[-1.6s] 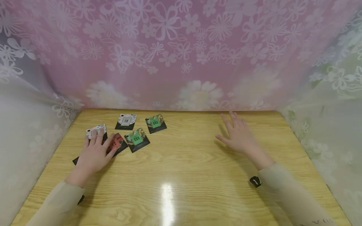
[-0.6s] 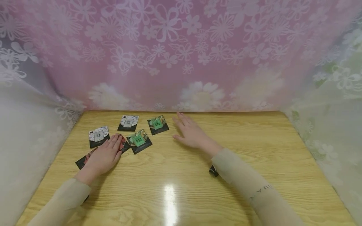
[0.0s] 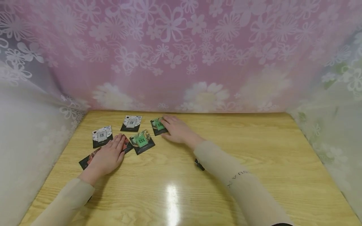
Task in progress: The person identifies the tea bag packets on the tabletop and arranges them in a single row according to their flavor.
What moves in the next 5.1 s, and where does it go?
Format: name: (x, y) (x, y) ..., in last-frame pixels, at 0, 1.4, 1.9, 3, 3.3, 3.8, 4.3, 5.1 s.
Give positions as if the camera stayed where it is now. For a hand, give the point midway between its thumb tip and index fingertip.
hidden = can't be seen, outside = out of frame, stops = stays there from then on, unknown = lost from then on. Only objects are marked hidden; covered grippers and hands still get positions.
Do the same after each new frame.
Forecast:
green tea bag packet: (160, 126) (183, 128) (204, 130) (251, 135) (261, 136) (266, 137) stops
right hand: (164, 126) (183, 129) (204, 131) (250, 136) (260, 138) (266, 139) (252, 131) (206, 125)

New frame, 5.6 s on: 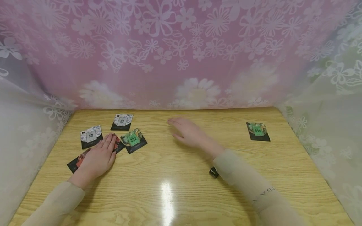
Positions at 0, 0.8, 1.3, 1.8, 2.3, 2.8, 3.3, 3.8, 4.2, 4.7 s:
green tea bag packet: (134, 141) (134, 141) (134, 141) (135, 140) (146, 135) (165, 128) (185, 125) (198, 126) (204, 127) (215, 128)
right hand: (174, 127) (146, 138) (135, 142) (134, 144) (145, 138) (166, 130) (185, 126) (198, 128) (204, 128) (215, 129)

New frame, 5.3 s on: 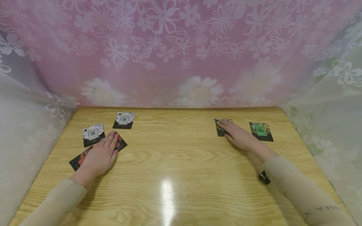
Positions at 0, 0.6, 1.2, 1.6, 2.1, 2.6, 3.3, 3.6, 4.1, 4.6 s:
green tea bag packet: (225, 127) (230, 129) stops
red tea bag packet: (115, 144) (115, 144) (115, 144) (116, 144) (126, 142) (142, 138) (163, 132) (173, 131) (193, 131) (204, 132)
left hand: (122, 142) (122, 142) (123, 142) (124, 142) (134, 141) (151, 137) (172, 133) (182, 131) (201, 131) (212, 132)
right hand: (224, 129) (229, 130) (232, 132) stops

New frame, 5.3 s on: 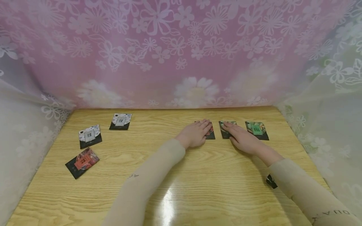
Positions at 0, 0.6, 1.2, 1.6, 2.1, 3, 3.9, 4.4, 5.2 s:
red tea bag packet: (83, 163) (83, 163) (83, 163) (83, 163) (83, 163) (84, 162) (103, 154) (123, 147) (157, 134)
left hand: (213, 130) (214, 129) (194, 128) (167, 128) (127, 138) (95, 158) (115, 152) (134, 145) (167, 131)

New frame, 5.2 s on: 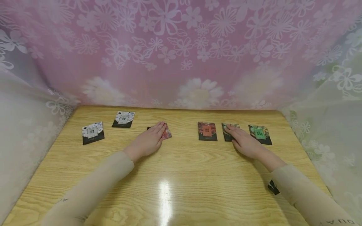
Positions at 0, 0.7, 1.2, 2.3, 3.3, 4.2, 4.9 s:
red tea bag packet: (159, 134) (177, 132) (177, 131) (177, 130) hidden (181, 130) (181, 130)
left hand: (169, 131) (186, 129) (182, 127) (187, 127) unknown

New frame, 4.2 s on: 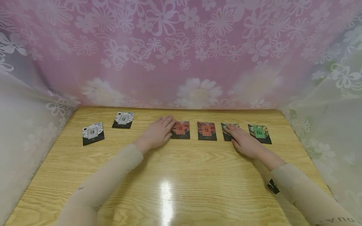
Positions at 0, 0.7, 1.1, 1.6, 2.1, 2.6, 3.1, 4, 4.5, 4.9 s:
white tea bag packet: (123, 120) (123, 120) (123, 120) (124, 121) (125, 123) (132, 125) (144, 127) (154, 130) stops
left hand: (178, 126) (147, 122) (138, 120) unknown

